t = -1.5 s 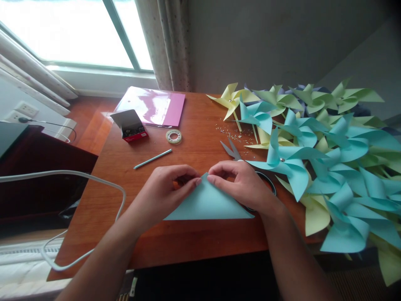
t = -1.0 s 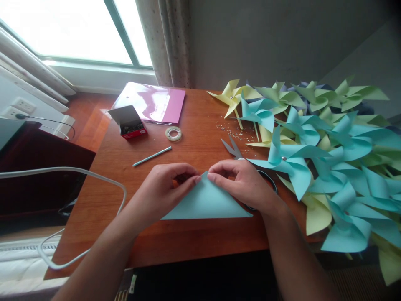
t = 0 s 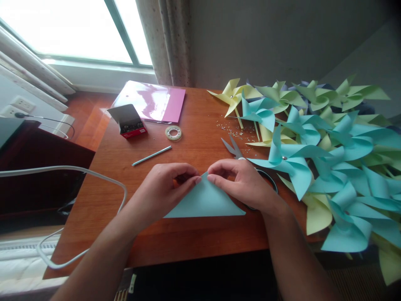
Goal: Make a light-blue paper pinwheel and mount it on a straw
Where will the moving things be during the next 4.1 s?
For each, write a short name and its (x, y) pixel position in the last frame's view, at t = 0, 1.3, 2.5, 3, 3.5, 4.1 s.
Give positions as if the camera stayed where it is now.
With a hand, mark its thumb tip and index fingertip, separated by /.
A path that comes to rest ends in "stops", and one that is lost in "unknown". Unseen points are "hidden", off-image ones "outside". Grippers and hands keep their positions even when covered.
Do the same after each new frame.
light-blue square paper sheet: (205, 199) (196, 186) (198, 187) (201, 187) (201, 188) (201, 190)
left hand: (201, 178)/(199, 183) (209, 222)/(212, 199) (226, 275)/(225, 208) (224, 269)/(220, 206) (223, 268)/(222, 207) (191, 264)/(185, 209)
right hand: (209, 177)/(206, 181) (204, 166)/(203, 171) (203, 173)/(203, 175) (225, 204)/(219, 184) (249, 215)/(234, 195) (229, 232)/(221, 207)

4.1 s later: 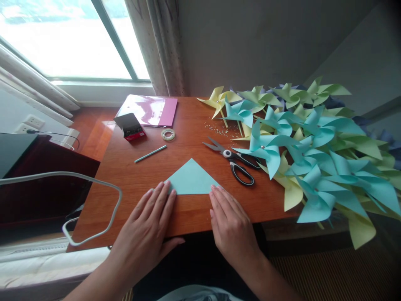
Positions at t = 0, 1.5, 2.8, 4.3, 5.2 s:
light-blue square paper sheet: (191, 179) (190, 184) (192, 183) (190, 188) (199, 191)
left hand: (185, 240)/(178, 193) (196, 235)/(193, 198) (194, 226)/(196, 197) (174, 211)/(187, 204) (161, 200)/(173, 198)
right hand: (216, 210)/(208, 191) (232, 178)/(234, 168) (237, 177)/(234, 167) (206, 214)/(196, 209) (231, 172)/(226, 165)

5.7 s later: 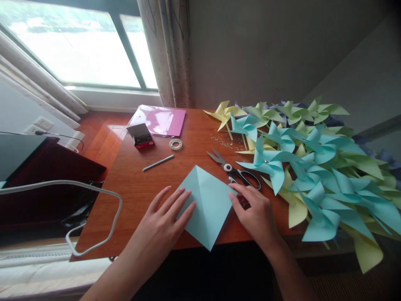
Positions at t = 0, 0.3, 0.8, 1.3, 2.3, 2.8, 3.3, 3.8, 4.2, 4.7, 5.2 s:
light-blue square paper sheet: (204, 204) (203, 207) (199, 201) (199, 194) (190, 187) (188, 187) (204, 206) stops
left hand: (180, 218)/(195, 206) (187, 224)/(199, 207) (188, 224)/(199, 207) (186, 212)/(193, 196) (210, 223)/(206, 196) (209, 221)/(205, 194) (198, 190)/(197, 193) (200, 190)/(200, 196) stops
right hand: (234, 193)/(228, 186) (234, 199)/(224, 189) (207, 224)/(194, 209) (211, 207)/(207, 193) (200, 176)/(201, 173) (198, 176)/(197, 180) (204, 187)/(204, 194) (205, 184)/(203, 185) stops

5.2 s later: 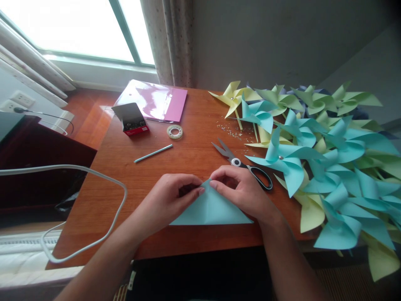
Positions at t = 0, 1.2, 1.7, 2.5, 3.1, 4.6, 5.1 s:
light-blue square paper sheet: (209, 207) (210, 207) (211, 210) (211, 209) (210, 210) (195, 194) (195, 195)
left hand: (204, 190)/(203, 197) (206, 191)/(203, 196) (205, 191)/(203, 196) (205, 191)/(203, 196) (204, 192)/(202, 197) (208, 235)/(209, 208) (209, 238)/(208, 209)
right hand: (210, 183)/(209, 185) (212, 183)/(210, 184) (212, 183)/(211, 184) (212, 183)/(211, 184) (212, 183)/(211, 185) (204, 174)/(202, 178) (202, 176)/(200, 180)

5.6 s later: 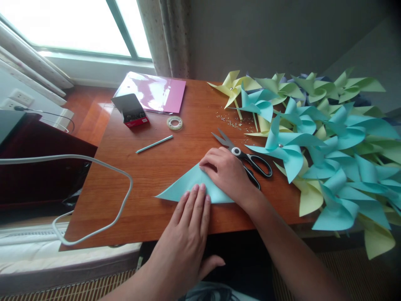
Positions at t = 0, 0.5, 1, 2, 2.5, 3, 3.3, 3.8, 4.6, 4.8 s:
light-blue square paper sheet: (197, 183) (196, 182) (200, 182) (201, 187) (201, 186) (209, 184) (208, 180) (210, 177) (223, 170) (222, 169)
left hand: (226, 259)/(212, 198) (217, 259)/(225, 203) (215, 250)/(218, 200) (177, 244)/(162, 197) (193, 230)/(188, 197) (199, 202)/(204, 189) (196, 198)/(204, 190) (193, 188)/(202, 189) (217, 163)/(216, 170) (214, 162)/(214, 170)
right hand: (203, 164)/(202, 170) (207, 169)/(202, 167) (241, 201)/(227, 183) (222, 225)/(217, 203) (220, 207)/(216, 194) (226, 203)/(218, 192) (228, 195)/(218, 185) (254, 139)/(237, 140) (234, 161)/(230, 161) (232, 163)/(229, 158)

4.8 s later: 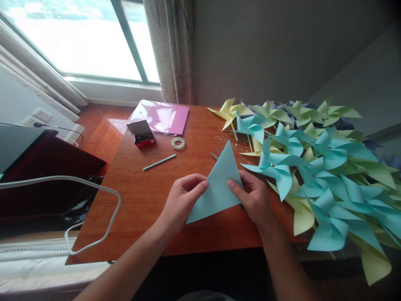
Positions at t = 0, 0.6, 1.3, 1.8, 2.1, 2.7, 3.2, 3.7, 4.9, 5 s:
light-blue square paper sheet: (219, 187) (207, 201) (220, 203) (227, 198) (227, 200) (225, 201) (226, 200) (224, 197) (214, 183) (213, 182)
left hand: (212, 181)/(212, 188) (211, 182)/(212, 185) (218, 196)/(219, 194) (217, 195)/(215, 193) (218, 195)/(215, 197) (217, 193)/(214, 198) (217, 192)/(214, 198) (214, 190)/(211, 195) (201, 175)/(199, 176) (200, 173)/(200, 171)
right hand: (227, 182)/(225, 177) (230, 203)/(212, 198) (223, 190)/(222, 189) (232, 188)/(232, 187) (233, 188)/(233, 188) (233, 189)/(232, 190) (236, 187)/(233, 190) (234, 187)/(231, 192) (224, 195)/(226, 208) (223, 194)/(223, 207)

